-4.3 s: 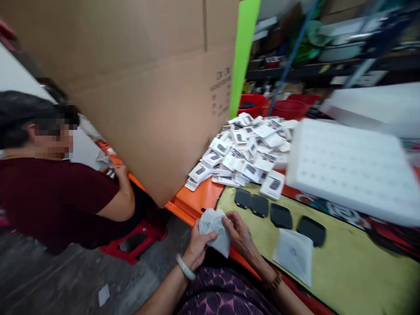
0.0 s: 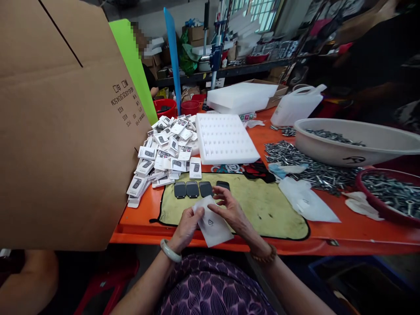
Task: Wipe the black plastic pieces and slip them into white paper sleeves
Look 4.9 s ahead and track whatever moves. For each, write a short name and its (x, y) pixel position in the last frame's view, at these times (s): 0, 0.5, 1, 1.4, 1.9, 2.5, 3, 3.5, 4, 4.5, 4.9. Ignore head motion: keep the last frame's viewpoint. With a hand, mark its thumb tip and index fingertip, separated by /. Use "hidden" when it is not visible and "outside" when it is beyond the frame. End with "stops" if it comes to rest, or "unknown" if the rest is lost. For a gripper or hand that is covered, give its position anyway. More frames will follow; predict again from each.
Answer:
black plastic piece: (223, 186) (223, 186) (223, 186) (223, 186) (222, 191) (220, 189) (221, 204) (215, 212) (203, 213) hidden hidden
white paper sleeve: (213, 223) (204, 219) (208, 225) (209, 228) (207, 216) (213, 215) (217, 227) (210, 235) (200, 228) (178, 217) (175, 210)
white paper sleeve: hidden hidden hidden (230, 232) (240, 200) (232, 205) (237, 222) (238, 238) (216, 231) (204, 220) (203, 215)
left hand: (205, 207)/(208, 211) (200, 209)/(197, 218) (202, 205)/(197, 212) (208, 215)/(203, 218) (209, 208)/(207, 212) (212, 208)/(211, 210) (219, 214)/(212, 217) (214, 209)/(207, 214) (200, 206)/(194, 212) (177, 197)/(174, 202) (198, 205)/(199, 211)
right hand: (209, 205)/(212, 191) (203, 203)/(206, 209) (207, 202)/(210, 211) (214, 210)/(219, 218) (223, 194)/(227, 186) (226, 189)/(233, 185) (224, 205)/(227, 200) (220, 219)/(223, 214) (207, 213)/(210, 219) (200, 200)/(203, 208) (202, 193)/(204, 200)

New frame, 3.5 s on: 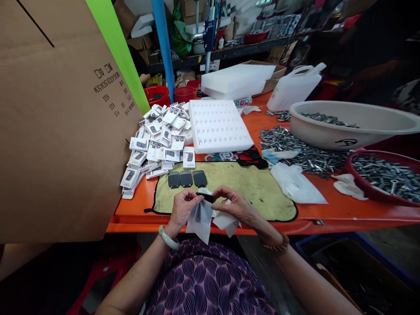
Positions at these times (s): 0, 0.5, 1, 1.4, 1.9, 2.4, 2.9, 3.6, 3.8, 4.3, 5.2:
black plastic piece: (205, 199) (193, 200) hidden hidden hidden hidden hidden hidden hidden hidden hidden
black plastic piece: (199, 179) (199, 179) (199, 179) (199, 179) (199, 179) (199, 179) (199, 178) (200, 172) (194, 178) (202, 193) (208, 205)
white paper sleeve: (199, 220) (192, 215) (172, 205) (169, 200) stops
white paper sleeve: (226, 221) (204, 217) (192, 207) (189, 202) (190, 213) (187, 217) (190, 195) (186, 191) (186, 193) (201, 206) (209, 231)
left hand: (203, 196)/(198, 201) (190, 193)/(185, 200) (170, 187)/(167, 192) (189, 193)/(191, 199) (188, 197)/(187, 203) (188, 196)/(188, 203) (188, 199)/(191, 204) (185, 196)/(189, 198) (187, 196)/(190, 199) (204, 207)/(198, 209) (205, 210)/(199, 212)
right hand: (210, 205)/(212, 201) (197, 201)/(201, 206) (191, 188)/(195, 196) (192, 181)/(195, 188) (192, 197)/(198, 204) (197, 202)/(207, 209) (202, 184)/(199, 174) (202, 170)/(205, 168) (199, 176)/(203, 171) (201, 189)/(197, 185) (208, 210)/(204, 203)

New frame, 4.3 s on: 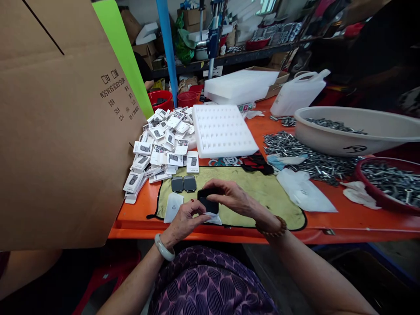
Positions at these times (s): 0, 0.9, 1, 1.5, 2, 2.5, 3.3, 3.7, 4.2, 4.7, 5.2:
black plastic piece: (209, 200) (215, 213) (212, 214) hidden hidden hidden hidden hidden hidden hidden hidden
white paper sleeve: (209, 215) (217, 242) (213, 239) (199, 218) (192, 203) stops
white paper sleeve: hidden hidden hidden hidden hidden hidden (213, 195) (196, 217) (178, 210) (178, 214) (191, 211)
left hand: (211, 215)/(205, 217) (212, 219)/(205, 220) (209, 216)/(202, 218) (193, 200)/(188, 204) (195, 216)/(199, 208) (199, 211)/(200, 201) (212, 189)/(209, 190) (192, 199)/(192, 202) (168, 197)/(171, 207) (166, 200)/(171, 205) (187, 206)/(188, 209)
right hand: (208, 197)/(204, 192) (215, 219)/(210, 211) (213, 218)/(210, 213) (204, 205)/(205, 209) (199, 195)/(194, 196) (304, 192)/(301, 196) (215, 204)/(213, 206) (190, 196)/(195, 199) (179, 202)/(185, 204) (176, 197)/(187, 205) (219, 181)/(224, 186)

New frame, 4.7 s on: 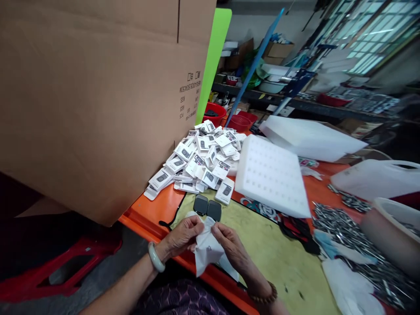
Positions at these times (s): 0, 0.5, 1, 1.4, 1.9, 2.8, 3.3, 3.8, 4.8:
black plastic piece: (214, 210) (214, 210) (214, 210) (215, 209) (239, 222) hidden hidden hidden hidden
white paper sleeve: (207, 247) (219, 248) (214, 260) (207, 245) (219, 253) (245, 271) (231, 256) (232, 215) (235, 215)
left hand: (204, 225)/(201, 230) (215, 240)/(216, 244) (216, 250)/(214, 255) (204, 240)/(205, 244) (219, 245)/(218, 248) (248, 260)/(237, 259) (236, 262)/(225, 250) (209, 230)/(199, 223) (228, 248)/(217, 238)
right hand: (213, 227)/(216, 240) (257, 229)/(259, 238) (250, 223)/(248, 228) (214, 215)/(217, 203) (246, 224)/(247, 217) (248, 265)/(242, 253) (238, 244)/(232, 236) (231, 210)/(232, 205) (370, 306)/(361, 307)

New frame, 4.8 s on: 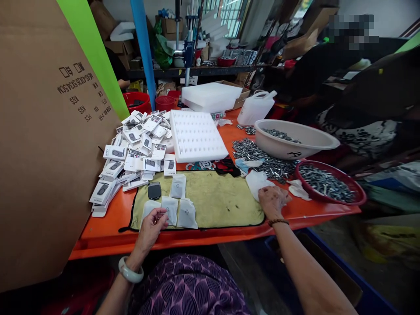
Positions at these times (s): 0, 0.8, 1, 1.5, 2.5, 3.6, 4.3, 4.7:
black plastic piece: (154, 190) (154, 190) (154, 190) (154, 190) (154, 190) (153, 191) (156, 201) (167, 208)
white paper sleeve: hidden (174, 231) (169, 236) (169, 217) (178, 226) (148, 228) (149, 227) (166, 225)
left hand: (169, 214)/(166, 212) (164, 210)/(172, 216) (157, 209)/(165, 223) (166, 208)/(167, 216) (172, 211)/(167, 218) (146, 227)/(142, 232) (153, 220)/(153, 223) (167, 221)/(165, 223)
right hand: (263, 189)/(262, 193) (169, 210)/(172, 197) (163, 211)/(168, 214) (167, 202)/(172, 206) (182, 207)/(180, 199) (155, 198)/(151, 185) (157, 199)/(159, 191) (166, 211)/(162, 202)

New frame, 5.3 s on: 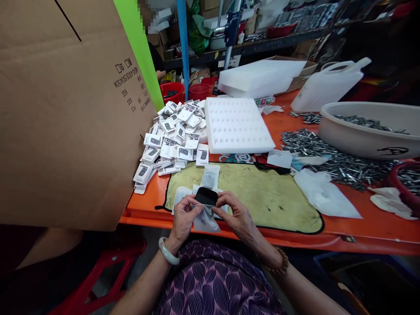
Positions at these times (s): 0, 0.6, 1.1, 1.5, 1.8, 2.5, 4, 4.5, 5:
white paper sleeve: (181, 195) (181, 195) (181, 195) (181, 195) (181, 195) (172, 194) hidden hidden hidden
white paper sleeve: (205, 220) (205, 221) (215, 232) (202, 212) (193, 221) (178, 204) hidden hidden hidden
left hand: (203, 205)/(199, 207) (202, 205)/(199, 208) (206, 212)/(202, 213) (198, 205)/(196, 211) (192, 215)/(188, 208) (178, 201)/(176, 199) unknown
right hand: (213, 208)/(217, 210) (212, 209)/(214, 204) (217, 210)/(219, 214) (206, 214)/(208, 211) (191, 209)/(194, 207) (182, 190)/(185, 193) (188, 218)/(191, 214) (215, 199)/(217, 199) (219, 193)/(222, 197)

